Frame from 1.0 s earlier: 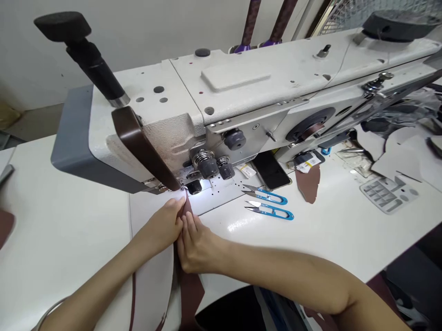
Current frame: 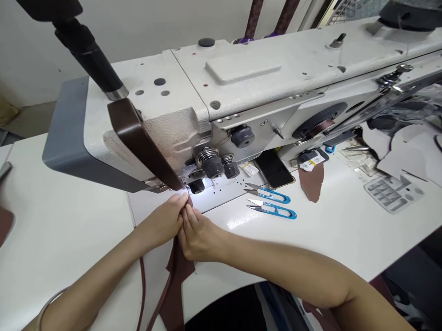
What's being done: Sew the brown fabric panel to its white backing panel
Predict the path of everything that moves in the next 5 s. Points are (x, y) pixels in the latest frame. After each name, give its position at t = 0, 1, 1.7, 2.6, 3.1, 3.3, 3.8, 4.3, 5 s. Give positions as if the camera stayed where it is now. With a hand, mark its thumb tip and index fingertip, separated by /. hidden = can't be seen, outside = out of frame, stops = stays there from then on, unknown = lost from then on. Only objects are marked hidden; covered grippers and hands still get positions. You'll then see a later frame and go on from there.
large brown fabric panel with white backing: (162, 259) (163, 241) (168, 225) (165, 224) (164, 220) (164, 218) (161, 215) (156, 207) (156, 204)
left hand: (181, 209)/(190, 203) (171, 224)/(185, 201) (168, 206)/(181, 192) (176, 207)/(183, 194) (181, 207)/(186, 202) (180, 202)/(186, 196) (184, 205)/(187, 208) (180, 200)/(185, 200) (179, 200)/(185, 197)
right hand: (184, 229)/(181, 221) (182, 239)/(181, 231) (188, 221)/(186, 217) (185, 221)/(182, 210) (182, 227)/(181, 216) (181, 220)/(178, 208) (183, 236)/(180, 224) (182, 225)/(179, 214) (179, 226)/(177, 214)

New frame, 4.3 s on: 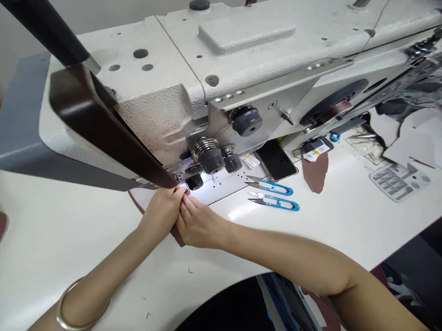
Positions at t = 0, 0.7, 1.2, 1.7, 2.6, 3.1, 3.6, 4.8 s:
large brown fabric panel with white backing: (153, 204) (153, 201) (157, 202) (155, 202) (156, 199) (121, 251) (69, 327) (84, 317)
left hand: (178, 196)/(184, 196) (178, 196)/(184, 192) (168, 195)/(172, 202) unknown
right hand: (181, 222)/(178, 211) (178, 223)/(176, 211) (180, 216)/(173, 203) (180, 216)/(173, 201) (181, 220)/(179, 215) (182, 223)/(187, 226) (182, 225)/(182, 224) (135, 244)/(115, 237)

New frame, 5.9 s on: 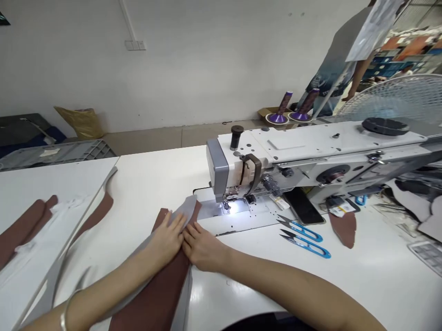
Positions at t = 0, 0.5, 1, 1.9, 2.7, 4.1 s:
large brown fabric panel with white backing: (159, 290) (191, 278) (204, 278) (220, 284) (224, 281) (226, 283)
narrow brown strip with pale backing: (145, 253) (176, 256) (194, 260) (211, 252) (213, 244) (212, 246)
left hand: (176, 239)/(177, 234) (191, 234)/(199, 220) (200, 241)/(209, 223) (220, 226)/(223, 210) stops
right hand: (188, 250)/(183, 239) (207, 264)/(199, 253) (217, 257)/(211, 248) (230, 238)/(225, 232) (231, 236)/(226, 228) (232, 237)/(229, 233)

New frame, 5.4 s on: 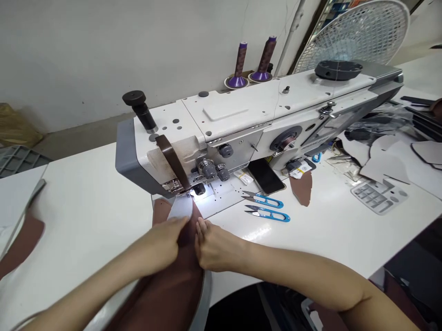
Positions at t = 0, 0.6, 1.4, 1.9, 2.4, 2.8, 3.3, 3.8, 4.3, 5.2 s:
large brown fabric panel with white backing: (173, 285) (174, 265) (175, 263) (173, 263) (171, 266) (171, 262) (169, 263) (166, 262) (164, 259) (163, 249)
narrow brown strip with pale backing: (142, 271) (159, 268) (164, 267) (167, 268) (168, 272) (171, 260) (172, 256) (174, 235) (174, 216) (176, 207)
left hand: (169, 238)/(191, 221) (187, 225)/(194, 209) (182, 220)/(189, 202) (185, 228)/(193, 211) (186, 233)/(194, 215) (185, 222)/(194, 207) (184, 224)/(192, 209) (186, 224)/(193, 215) (187, 220)/(193, 211) (182, 217)/(189, 207)
right hand: (199, 246)/(196, 237) (194, 233)/(189, 224) (193, 234)/(190, 225) (194, 243)/(191, 234) (196, 250)/(195, 244) (194, 238)/(190, 229) (194, 237)/(190, 227) (193, 240)/(190, 230) (195, 246)/(192, 239) (193, 232)/(191, 224)

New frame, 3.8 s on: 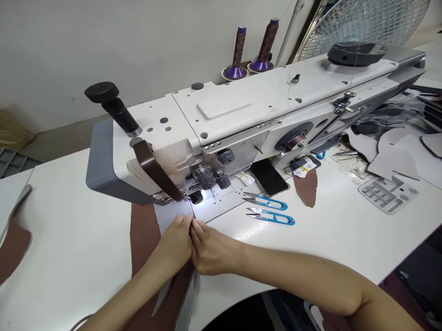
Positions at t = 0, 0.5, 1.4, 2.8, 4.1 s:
large brown fabric panel with white backing: (163, 274) (160, 271) (159, 260) (154, 238) (149, 226)
narrow brown strip with pale backing: (171, 244) (171, 223) (172, 213) (173, 208) (175, 210)
left hand: (183, 231)/(191, 219) (185, 226)/(191, 216) (180, 223)/(187, 211) (184, 215)/(191, 210) (180, 213)/(186, 209)
right hand: (192, 248)/(188, 237) (194, 255)/(191, 247) (191, 240)/(190, 230) (190, 232)/(186, 223) (188, 238)/(185, 229)

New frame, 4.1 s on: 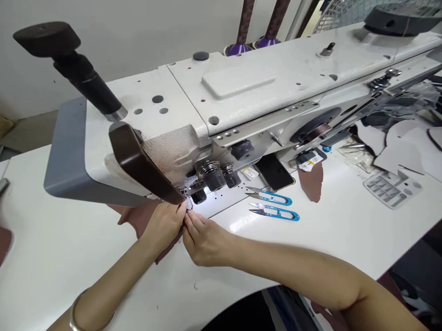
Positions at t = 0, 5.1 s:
large brown fabric panel with white backing: (145, 225) outside
narrow brown strip with pale backing: (173, 207) outside
left hand: (178, 210)/(185, 204) outside
right hand: (188, 237)/(184, 227) (275, 320)/(270, 274)

